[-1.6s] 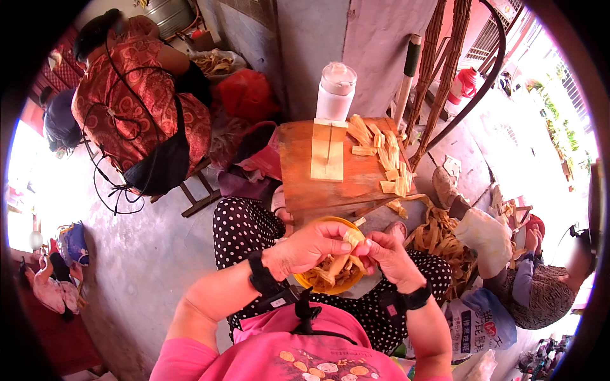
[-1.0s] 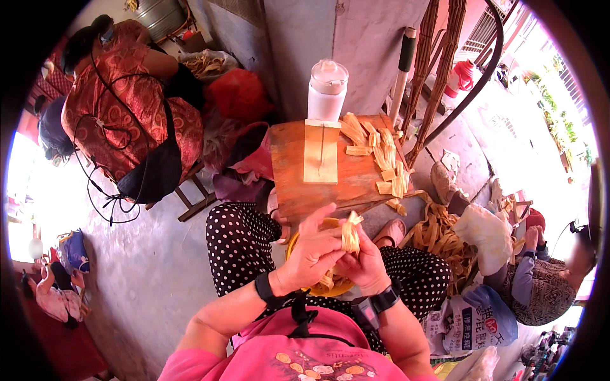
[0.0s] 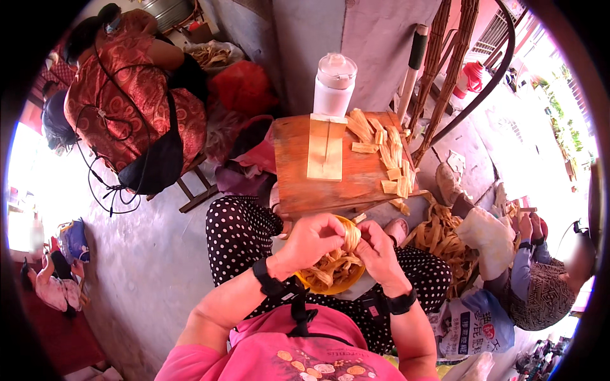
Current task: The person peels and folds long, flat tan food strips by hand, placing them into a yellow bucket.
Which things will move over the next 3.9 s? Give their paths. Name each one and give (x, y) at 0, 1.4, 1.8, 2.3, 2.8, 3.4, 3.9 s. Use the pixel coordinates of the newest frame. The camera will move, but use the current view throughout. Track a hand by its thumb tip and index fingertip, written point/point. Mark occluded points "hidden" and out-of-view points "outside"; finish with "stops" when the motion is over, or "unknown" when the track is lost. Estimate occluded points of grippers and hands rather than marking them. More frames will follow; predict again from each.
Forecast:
long flat tan food strip: (351, 235) (337, 226) (338, 200) (333, 149) (348, 158) (350, 215) (356, 246)
left hand: (341, 237)/(339, 232) (308, 224)/(310, 211) (325, 195)/(329, 194) (317, 143)/(319, 147) (320, 160)/(325, 165) (318, 210)/(316, 226) (351, 253)/(353, 230)
right hand: (356, 235)/(356, 234) (354, 233)/(356, 233) (347, 207)/(347, 202) (351, 154)/(350, 150) (347, 163)/(346, 177) (344, 225)/(342, 234) (354, 258)/(352, 254)

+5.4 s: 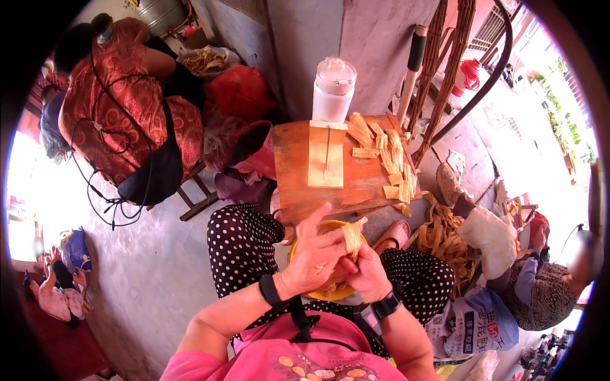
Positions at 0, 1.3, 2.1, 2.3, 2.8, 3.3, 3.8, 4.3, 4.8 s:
long flat tan food strip: (353, 237) (345, 250) (347, 239) (343, 240) (340, 235) (336, 156) (355, 170) (357, 223) (354, 248)
left hand: (337, 248)/(357, 241) (341, 248)/(339, 241) (326, 238)/(329, 240) (328, 239)/(324, 250) (329, 228)/(334, 225) (314, 149)/(315, 155) (318, 168)/(323, 174) (322, 227)/(323, 237) (329, 247)/(329, 256)
right hand: (356, 235)/(343, 239) (350, 248)/(351, 251) (363, 243)/(366, 244) (356, 250)/(358, 254) (350, 241)/(353, 248) (355, 160)/(353, 157) (361, 177)/(359, 181) (358, 229)/(355, 238) (349, 258)/(348, 260)

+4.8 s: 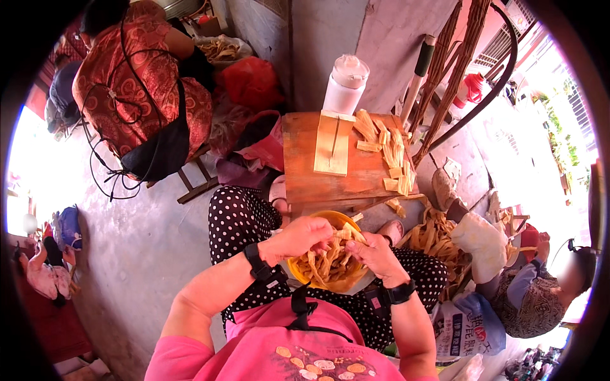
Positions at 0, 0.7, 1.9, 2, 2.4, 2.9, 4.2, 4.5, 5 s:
left hand: (330, 231)/(329, 241) (344, 229)/(346, 229) (353, 248)/(364, 242) (350, 250)/(360, 247) (353, 245)/(360, 223) (350, 252)/(358, 245) (334, 216)/(336, 211) (332, 231)/(339, 226) (344, 238)/(352, 229)
right hand: (348, 244)/(346, 246) (355, 253)/(358, 247) (364, 230)/(348, 247) (359, 232)/(343, 248) (367, 218)/(357, 211) (361, 240)/(364, 235) (358, 235)/(359, 237) (357, 240)/(362, 233) (355, 241)/(358, 240)

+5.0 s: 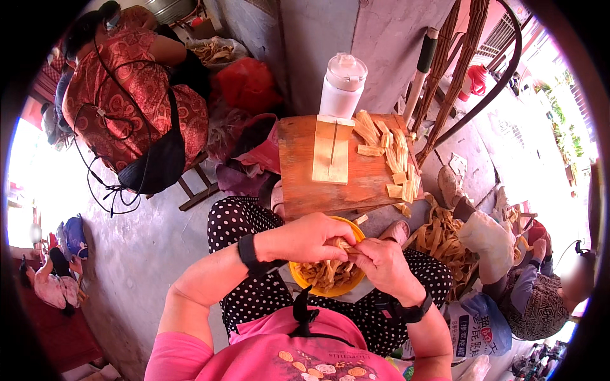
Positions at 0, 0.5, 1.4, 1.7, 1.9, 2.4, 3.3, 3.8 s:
long flat tan food strip: (347, 248) (341, 242) (341, 153) (339, 146) (339, 148) (351, 174) (377, 244) (357, 248)
left hand: (344, 254)/(353, 244) (338, 247)/(347, 235) (325, 149)/(326, 147) (323, 142)/(325, 140) (321, 142)/(323, 141) (334, 174)/(341, 172) (338, 252)/(338, 238) (323, 237)/(325, 232)
right hand: (355, 256)/(359, 254) (352, 247)/(354, 247) (356, 158)/(356, 156) (354, 150)/(354, 149) (352, 150)/(353, 150) (353, 174)/(355, 185) (365, 249)/(366, 250) (377, 262)/(375, 266)

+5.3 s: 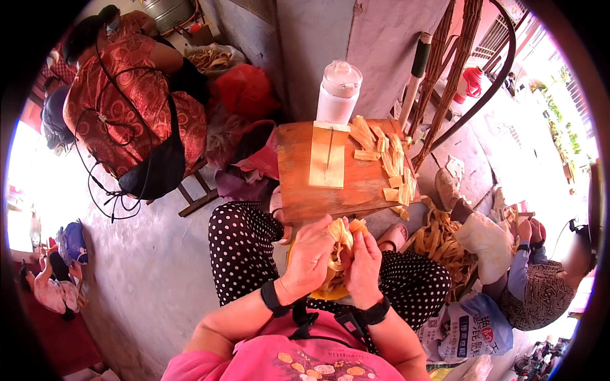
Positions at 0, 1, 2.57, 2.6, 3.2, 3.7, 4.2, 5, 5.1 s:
long flat tan food strip: (343, 234) (345, 247) (340, 223) (340, 218) (334, 152) (356, 162) (359, 193) (361, 242) (374, 239)
left hand: (330, 243)/(345, 228) (334, 247)/(335, 241) (336, 222)/(338, 219) (334, 218)/(336, 216) (317, 148)/(316, 149) (313, 151)/(313, 153) (324, 192)/(332, 201) (318, 231)/(321, 236) (320, 238)/(323, 240)
right hand: (358, 232)/(349, 228) (351, 249)/(355, 246) (345, 236)/(345, 234) (346, 233)/(347, 232) (355, 155)/(353, 155) (361, 162)/(361, 161) (359, 200)/(353, 210) (361, 250)/(355, 257) (371, 246)/(364, 251)

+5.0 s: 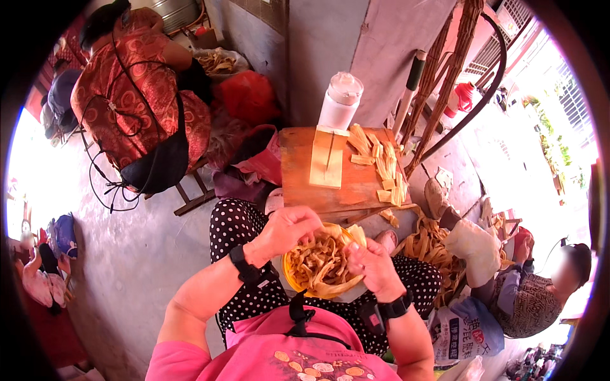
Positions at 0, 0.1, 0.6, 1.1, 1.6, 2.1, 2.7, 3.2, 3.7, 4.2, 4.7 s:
long flat tan food strip: (356, 236) (368, 235) (352, 242) (360, 259) (342, 239) (349, 237) (344, 236) (339, 251) (338, 250) (338, 259) (337, 246)
left hand: (317, 225)/(319, 231) (317, 234)/(320, 236) (336, 231)/(338, 231) (350, 256)/(354, 247) (334, 240)/(347, 241) (344, 250)/(354, 242) (342, 247)/(349, 245) (333, 248)/(338, 255) (330, 249)/(340, 244) (333, 260)/(338, 257) (331, 238)/(334, 235)
right hand: (357, 244)/(350, 251) (365, 241)/(359, 247) (360, 256)/(359, 248) (364, 254)/(367, 256) (362, 239)/(353, 250) (347, 228)/(332, 234) (361, 239)/(353, 235) (348, 249)/(352, 246) (346, 253)/(347, 252) (339, 257)/(345, 255) (344, 242)/(343, 243)

